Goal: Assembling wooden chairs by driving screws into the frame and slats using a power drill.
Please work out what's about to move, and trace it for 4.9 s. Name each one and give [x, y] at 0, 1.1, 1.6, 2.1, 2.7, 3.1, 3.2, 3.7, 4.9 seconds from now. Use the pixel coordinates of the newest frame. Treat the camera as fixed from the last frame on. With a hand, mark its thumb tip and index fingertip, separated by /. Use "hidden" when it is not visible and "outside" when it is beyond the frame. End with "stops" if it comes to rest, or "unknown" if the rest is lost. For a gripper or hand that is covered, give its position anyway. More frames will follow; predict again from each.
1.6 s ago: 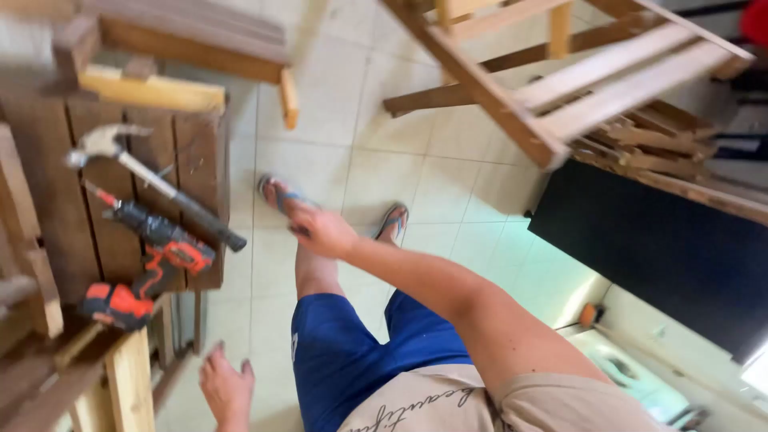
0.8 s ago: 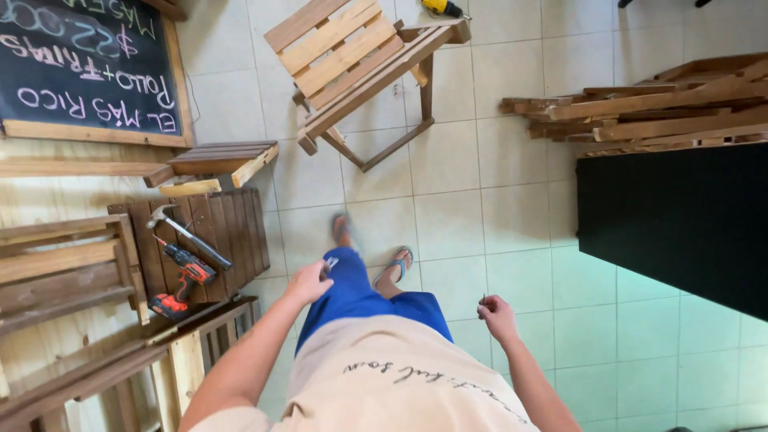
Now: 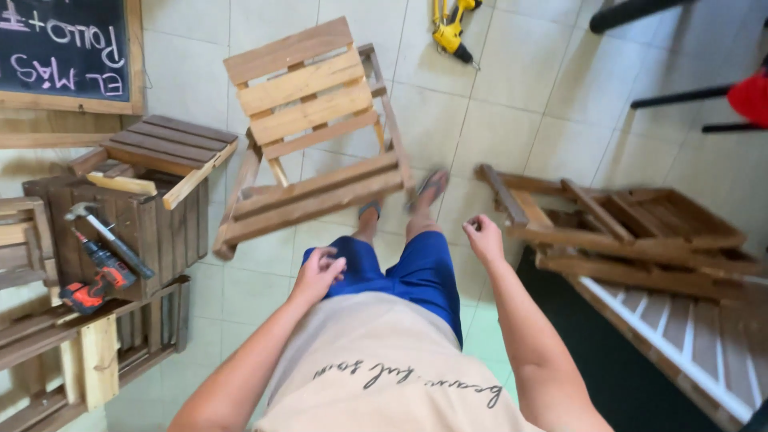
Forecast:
yellow cordless drill: [451, 34] [462, 58] [485, 54] [485, 159] [353, 414] outside outside outside [93, 313]
wooden folding chair with light slats: [314, 138] hidden [304, 154] [295, 166] stops
dark screw: hidden hidden hidden hidden hidden [370, 342] [312, 350] [129, 425] [216, 266]
right hand: [465, 223]/[469, 223] [461, 74]/[473, 56] [498, 84]/[499, 84] [540, 215]/[537, 199] [407, 428]/[395, 387] [360, 339]/[344, 342] [325, 347]/[304, 349] [129, 417]/[104, 414] [205, 258]/[204, 256]

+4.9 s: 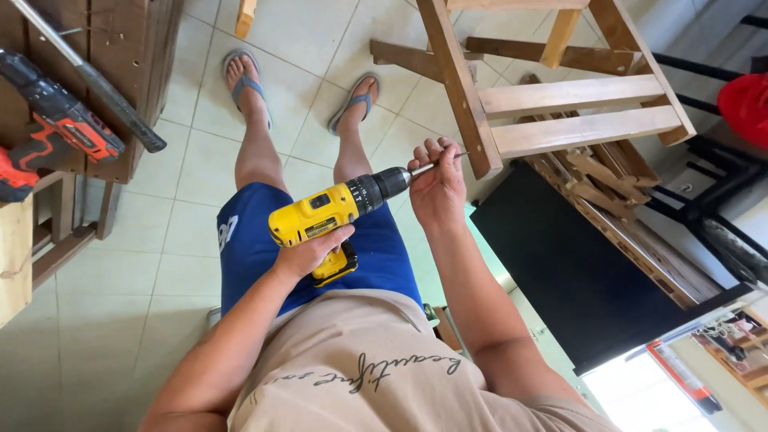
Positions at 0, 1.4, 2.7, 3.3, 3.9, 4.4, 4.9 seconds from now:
yellow cordless drill: [330, 214] [338, 194] [339, 187] [336, 186] [335, 179] [332, 174] [338, 167]
dark screw: [454, 157] [464, 152] [475, 144] stops
left hand: [352, 229]/[341, 249] [360, 213]/[349, 231] [361, 207]/[345, 228] [359, 208]/[343, 229] [362, 198]/[342, 225] [361, 194]/[344, 213] [365, 186]/[351, 206]
right hand: [452, 146]/[443, 142] [472, 141]/[464, 135] [522, 175]/[535, 148] [523, 147]/[526, 130] [518, 155]/[526, 132] stops

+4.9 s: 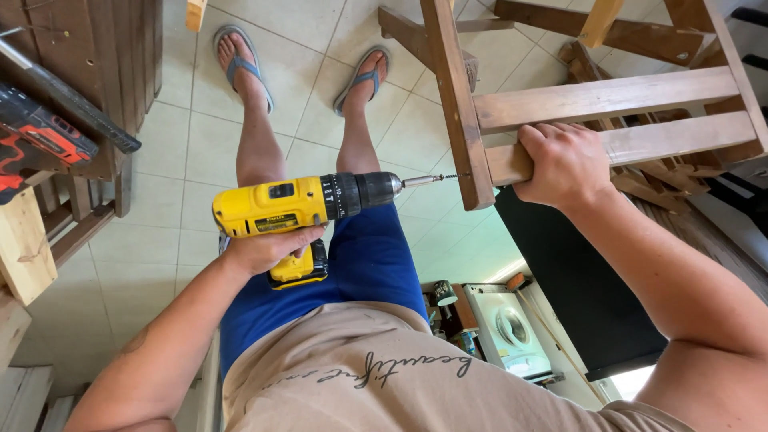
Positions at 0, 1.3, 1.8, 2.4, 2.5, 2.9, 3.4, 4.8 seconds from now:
yellow cordless drill: [290, 206] [298, 201] [304, 199] [305, 205] [306, 208] [309, 203] [304, 205] [295, 203]
left hand: [320, 228]/[305, 250] [321, 228]/[308, 237] [320, 227]/[309, 233] [323, 234]/[315, 238] [325, 237]/[318, 241] [318, 227]/[313, 230] [313, 227]/[309, 228] [312, 239]/[315, 236]

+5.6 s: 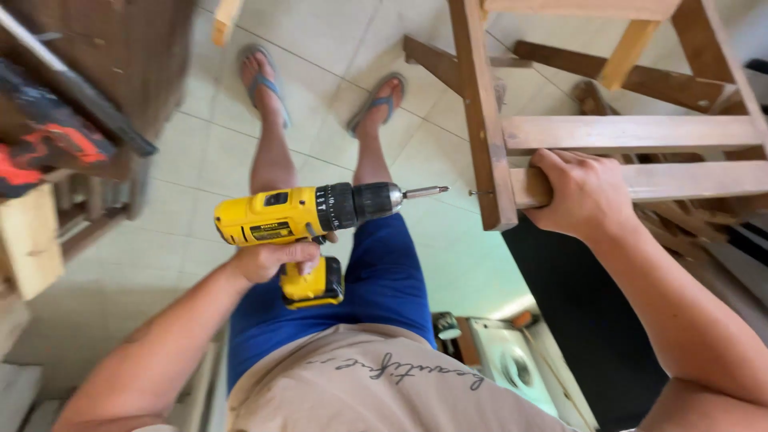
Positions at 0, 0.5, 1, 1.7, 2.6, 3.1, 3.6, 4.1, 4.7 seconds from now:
yellow cordless drill: [294, 220] [264, 246] [266, 244] [257, 249] [119, 280] [105, 275] [104, 281] [127, 275] [208, 252]
wooden folding chair with light slats: [612, 90] [596, 73] stops
dark screw: hidden hidden hidden hidden hidden hidden [118, 131] [218, 129] [339, 172]
left hand: [313, 249]/[333, 241] [283, 271]/[310, 260] [275, 267]/[308, 263] [272, 266]/[298, 252] [138, 281]/[151, 267] [124, 278]/[137, 263] [140, 286]/[145, 283] [161, 277]/[166, 308] [237, 270]/[243, 266]
right hand: [536, 206]/[542, 175] [439, 228]/[451, 207] [378, 194]/[384, 190] [364, 173]/[366, 173] [106, 12]/[100, 2] outside [128, 98]/[137, 96] [237, 127]/[242, 127] [338, 184]/[336, 177]

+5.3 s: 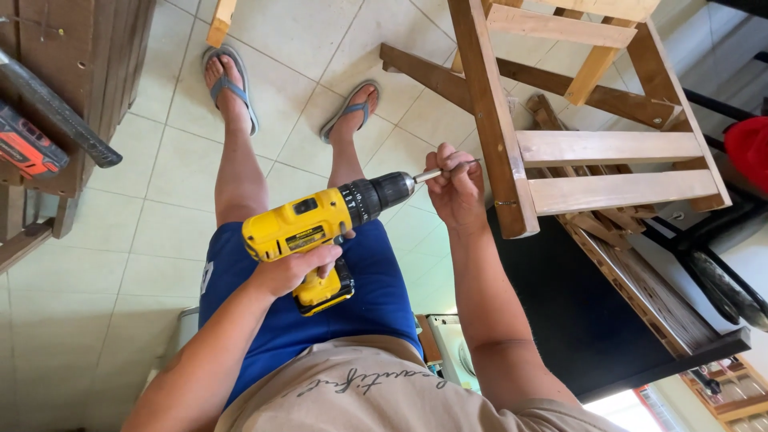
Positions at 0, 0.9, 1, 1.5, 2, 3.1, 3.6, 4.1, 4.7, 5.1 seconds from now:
yellow cordless drill: [314, 224] [343, 202] [343, 202] [340, 202] [343, 200] [340, 174] [331, 165] [333, 167] [332, 153] [335, 146]
dark screw: [462, 164] [484, 150] [484, 150] [484, 150] [485, 149] [495, 147] stops
left hand: [344, 247]/[320, 278] [372, 226]/[353, 251] [373, 224]/[353, 250] [373, 226]/[352, 253] [368, 220]/[344, 248] [362, 209]/[344, 229] [352, 206]/[331, 225] [357, 206]/[336, 222] [350, 190]/[323, 213] [358, 182]/[328, 202]
right hand: [458, 162]/[448, 170] [495, 149]/[477, 151] [494, 148]/[477, 149] [496, 149]/[479, 151] [502, 148]/[487, 150] [464, 200]/[441, 192] [536, 232]/[536, 182] [537, 226]/[535, 186] [531, 230]/[533, 188] [524, 228]/[527, 190]

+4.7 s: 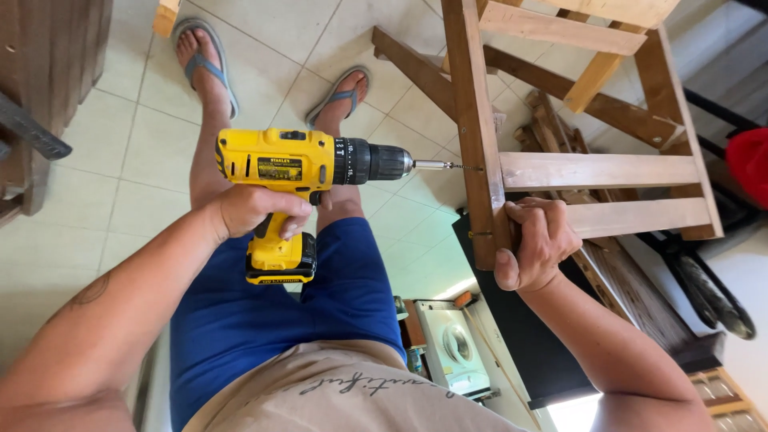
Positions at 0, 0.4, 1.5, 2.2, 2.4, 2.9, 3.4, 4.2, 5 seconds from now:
yellow cordless drill: [294, 168] [295, 165] [301, 172] [303, 176] [297, 184] [287, 198] [288, 196] [309, 169] [293, 171]
wooden folding chair with light slats: [574, 118] [574, 117] [572, 122] [577, 120] [575, 127] stops
left hand: [313, 209]/[283, 232] [318, 204]/[285, 225] [328, 202]/[310, 207] [311, 198]/[299, 186] [311, 199]/[302, 183] [310, 209]/[304, 183] [309, 215]/[307, 180] [328, 206]/[342, 150] [326, 201]/[338, 162]
right hand: [502, 259]/[510, 212] [496, 257]/[505, 213] [496, 265]/[503, 218] [522, 196]/[532, 151] [513, 205]/[536, 168] [512, 212]/[527, 177] [513, 213]/[527, 177] [513, 201]/[520, 173] [508, 200]/[511, 170]

